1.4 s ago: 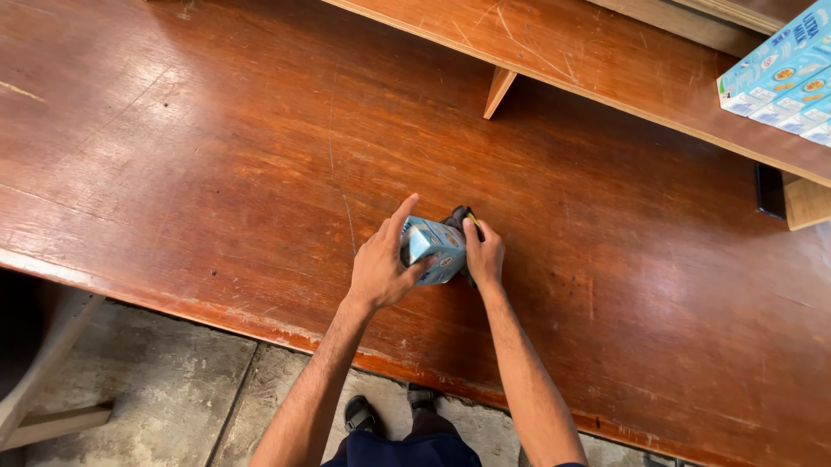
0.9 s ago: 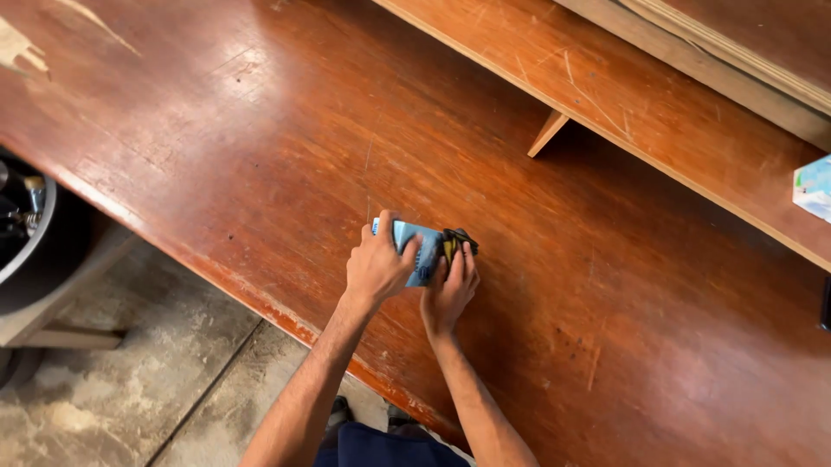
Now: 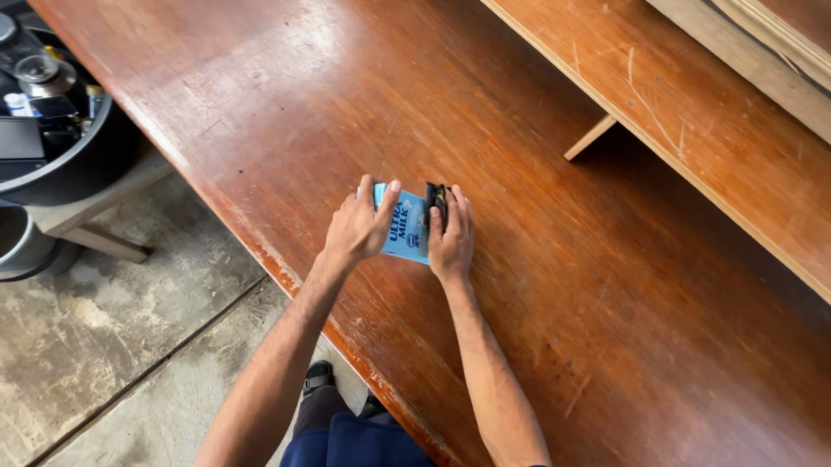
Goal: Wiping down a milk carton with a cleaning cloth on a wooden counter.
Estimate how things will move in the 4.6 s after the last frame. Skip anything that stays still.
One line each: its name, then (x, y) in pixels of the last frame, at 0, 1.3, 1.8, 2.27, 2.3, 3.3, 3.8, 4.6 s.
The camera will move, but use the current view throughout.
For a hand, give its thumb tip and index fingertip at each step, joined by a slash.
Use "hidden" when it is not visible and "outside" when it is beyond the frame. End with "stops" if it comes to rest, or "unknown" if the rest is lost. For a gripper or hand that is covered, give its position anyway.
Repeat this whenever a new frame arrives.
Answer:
light blue milk carton: (405, 224) (402, 216) (422, 222) (447, 261) (444, 262) (438, 263) (475, 275) (445, 271)
dark grey cleaning cloth: (438, 208) (431, 201) (463, 207) (459, 209) (448, 211) (485, 269) (523, 273) (485, 252)
left hand: (396, 185)/(380, 191) (424, 202)/(389, 189) (420, 216)/(391, 188) (437, 252)/(438, 193) (434, 251)/(440, 201) (439, 272)/(410, 222) (457, 308)/(477, 222) (430, 312)/(434, 216)
right hand: (434, 207)/(445, 189) (429, 208)/(444, 184) (464, 198)/(465, 201) (467, 194)/(468, 188) (455, 197)/(456, 191) (493, 264)/(497, 257) (543, 258)/(540, 262) (470, 258)/(482, 246)

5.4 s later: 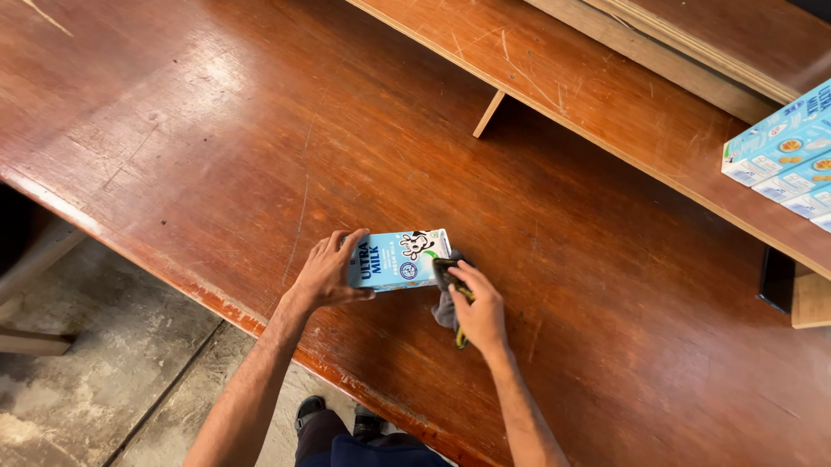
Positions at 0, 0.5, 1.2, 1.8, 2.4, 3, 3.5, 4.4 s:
light blue milk carton: (399, 261) (399, 259) (395, 252) (403, 249) (399, 281) (409, 310) (411, 276) (416, 300)
dark grey cleaning cloth: (451, 293) (452, 251) (454, 240) (487, 286) (459, 281) (458, 251) (448, 259) (446, 245)
left hand: (372, 299)/(367, 230) (428, 288)/(427, 223) (430, 277)/(420, 213) (427, 280)/(421, 215) (426, 323)/(428, 240) (422, 331)/(421, 246) (430, 250)/(392, 217) (419, 263)/(427, 296)
right hand: (453, 287)/(450, 266) (439, 234)/(451, 226) (430, 236)/(445, 247) (487, 265)/(486, 284) (464, 254)/(449, 235) (462, 204)/(434, 211) (429, 253)/(430, 249) (441, 241)/(441, 242)

